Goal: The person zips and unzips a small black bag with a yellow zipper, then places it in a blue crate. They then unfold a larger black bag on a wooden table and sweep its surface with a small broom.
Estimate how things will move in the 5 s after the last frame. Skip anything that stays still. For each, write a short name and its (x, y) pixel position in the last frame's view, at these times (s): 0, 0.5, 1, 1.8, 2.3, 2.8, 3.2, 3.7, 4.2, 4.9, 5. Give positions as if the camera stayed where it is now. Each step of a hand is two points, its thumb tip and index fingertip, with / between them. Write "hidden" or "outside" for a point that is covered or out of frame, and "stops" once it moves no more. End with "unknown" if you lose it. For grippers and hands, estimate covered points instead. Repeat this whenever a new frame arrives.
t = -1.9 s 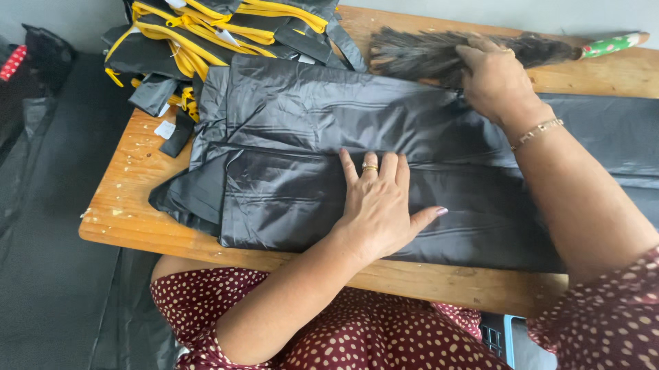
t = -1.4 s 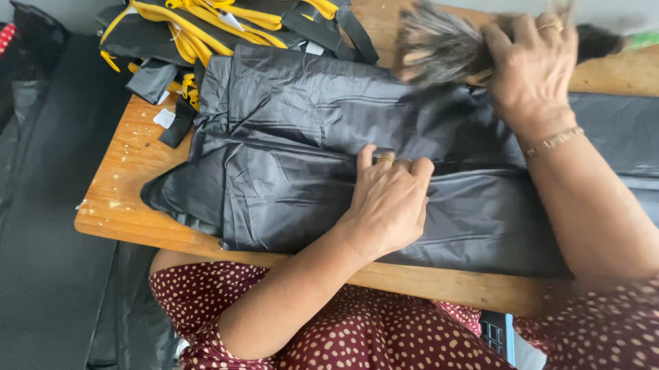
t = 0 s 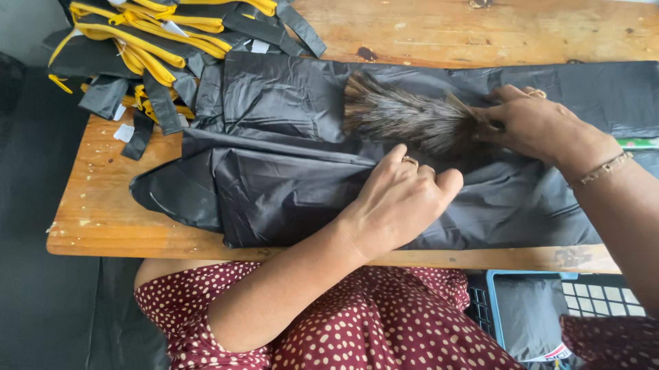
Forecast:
feather duster with green handle: (492, 125) (486, 131) (457, 176) (587, 140) (561, 119) (480, 177) (499, 145) (442, 134) (397, 116) (370, 138) (380, 112)
large black bag with silver stripe: (422, 159) (415, 189) (437, 183) (445, 188) (434, 192) (440, 197) (449, 196) (441, 191) (436, 190) (428, 185) (427, 187)
left hand: (425, 186)/(435, 192) (437, 297)/(439, 298) (404, 295)/(420, 278) (392, 189)/(373, 148) (387, 200)/(358, 157) (393, 252)/(362, 196) (357, 270)/(328, 216) (406, 242)/(384, 188) stops
right hand: (474, 137)/(464, 117) (472, 142)/(482, 139) (454, 189)/(460, 173) (587, 162)/(593, 113) (562, 143)/(548, 100) (482, 194)/(451, 150) (494, 165)/(482, 119) (432, 147)/(403, 114) (381, 135)/(347, 106) (349, 144)/(321, 123) (359, 130)/(332, 105)

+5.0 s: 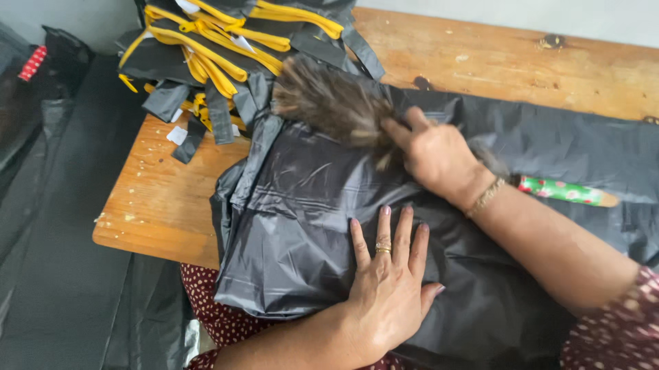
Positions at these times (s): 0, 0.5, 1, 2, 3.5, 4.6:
feather duster with green handle: (427, 144) (430, 202) (445, 193) (605, 205) (609, 214) outside
large black bag with silver stripe: (468, 231) (466, 224) (470, 230) (479, 244) (468, 231) (461, 237)
left hand: (441, 287)/(424, 225) (441, 286)/(418, 235) (441, 288)/(420, 230) (414, 305)/(408, 239) (471, 184)/(454, 130) (436, 129)/(424, 116)
right hand: (403, 159)/(379, 130) (401, 208)/(371, 180) (417, 195)/(390, 166) (598, 220)/(601, 172) (605, 229)/(595, 204) (658, 217)/outside

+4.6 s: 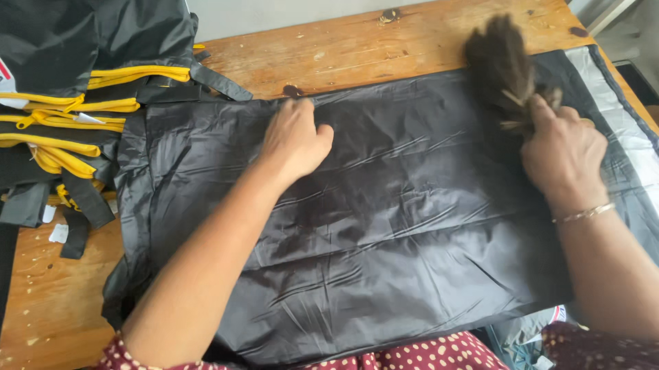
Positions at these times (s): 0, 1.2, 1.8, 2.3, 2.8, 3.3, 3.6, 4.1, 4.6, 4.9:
feather duster with green handle: (533, 123) (446, 174) (433, 184) (426, 239) (379, 278) (391, 226) (400, 212) (365, 213) (357, 206) (403, 106)
large black bag with silver stripe: (386, 216) (364, 179) (358, 174) (336, 174) (338, 176) (333, 181) (331, 182) (353, 183) stops
left hand: (323, 128)/(311, 119) (351, 151)/(318, 119) (310, 128)/(281, 108) (254, 105)/(266, 99) (245, 101)/(277, 95) (237, 101)/(284, 105) (306, 141)/(296, 147) (388, 258)/(365, 216) (397, 274)/(364, 238) (398, 270)/(365, 206)
right hand: (533, 134)/(527, 102) (457, 186)/(428, 155) (436, 192)/(416, 172) (419, 245)/(377, 226) (371, 292)/(336, 284) (377, 249)/(347, 232) (421, 212)/(387, 196) (368, 215)/(336, 197) (338, 214)/(310, 203) (396, 111)/(399, 102)

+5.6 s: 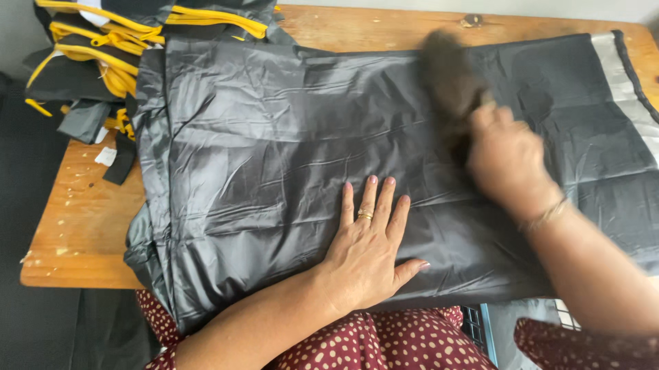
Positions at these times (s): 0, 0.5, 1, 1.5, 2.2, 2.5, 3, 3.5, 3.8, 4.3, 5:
feather duster with green handle: (482, 128) (537, 120) (501, 122) (465, 139) (364, 123) (349, 159) (352, 142) (351, 186) (372, 152) (436, 183) (473, 192)
left hand: (425, 263)/(406, 196) (428, 260)/(407, 192) (427, 261)/(405, 196) (425, 260)/(409, 203) (427, 265)/(408, 204) (429, 264)/(407, 214) (432, 264)/(408, 212) (430, 262)/(409, 220) (430, 263)/(410, 208) (430, 268)/(414, 208) (422, 308)/(412, 243)
right hand: (482, 139)/(480, 109) (527, 127)/(533, 116) (489, 128)/(494, 115) (433, 141)/(425, 135) (328, 140)/(329, 148) (317, 173)/(312, 175) (321, 159)/(307, 163) (317, 199)/(308, 201) (336, 171)/(322, 168) (407, 173)/(395, 166) (456, 183)/(452, 178)

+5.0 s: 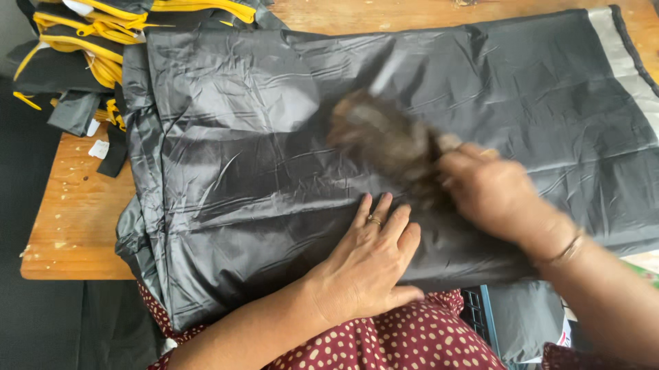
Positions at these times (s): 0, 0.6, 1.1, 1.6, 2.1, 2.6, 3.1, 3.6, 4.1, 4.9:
feather duster with green handle: (474, 185) (464, 209) (481, 173) (555, 138) (597, 127) (486, 136) (457, 154) (488, 164) (461, 172) (445, 266)
large black bag with silver stripe: (396, 162) (389, 166) (382, 195) (368, 193) (367, 192) (373, 191) (373, 192) (370, 194) (383, 189) (367, 193)
left hand: (420, 303)/(409, 238) (390, 266)/(395, 265) (421, 172)/(404, 144) (384, 103)/(371, 81) (340, 81)/(334, 70) (323, 79)/(324, 64) (336, 78)/(334, 72) (352, 80)/(341, 92) (345, 23)/(334, 71) (360, 52)/(338, 86)
right hand: (457, 176)/(453, 170) (427, 198)/(421, 193) (474, 175)/(470, 169) (550, 139)/(551, 133) (578, 125)/(578, 126) (448, 121)/(446, 121) (433, 137)/(428, 135) (478, 169)/(476, 167) (404, 160)/(397, 159) (421, 251)/(407, 241)

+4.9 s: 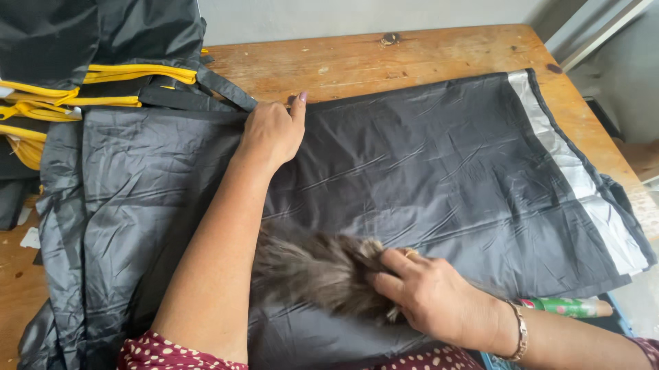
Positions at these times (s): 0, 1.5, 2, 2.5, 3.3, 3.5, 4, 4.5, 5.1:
feather duster with green handle: (422, 288) (416, 229) (392, 288) (400, 255) (441, 245) (483, 151) (416, 171) (427, 175) (422, 169)
left hand: (303, 95)/(288, 128) (307, 95)/(291, 139) (309, 96)/(290, 135) (318, 103)/(290, 124) (377, 250)/(340, 218) (379, 244)/(339, 195) (380, 243)/(343, 197) stops
right hand: (397, 278)/(381, 270) (394, 225)/(386, 218) (346, 280)/(344, 274) (358, 244)/(354, 241) (413, 237)/(409, 234) (473, 155)/(473, 152) (395, 171)/(394, 165) (411, 172)/(409, 167) (406, 166)/(398, 163)

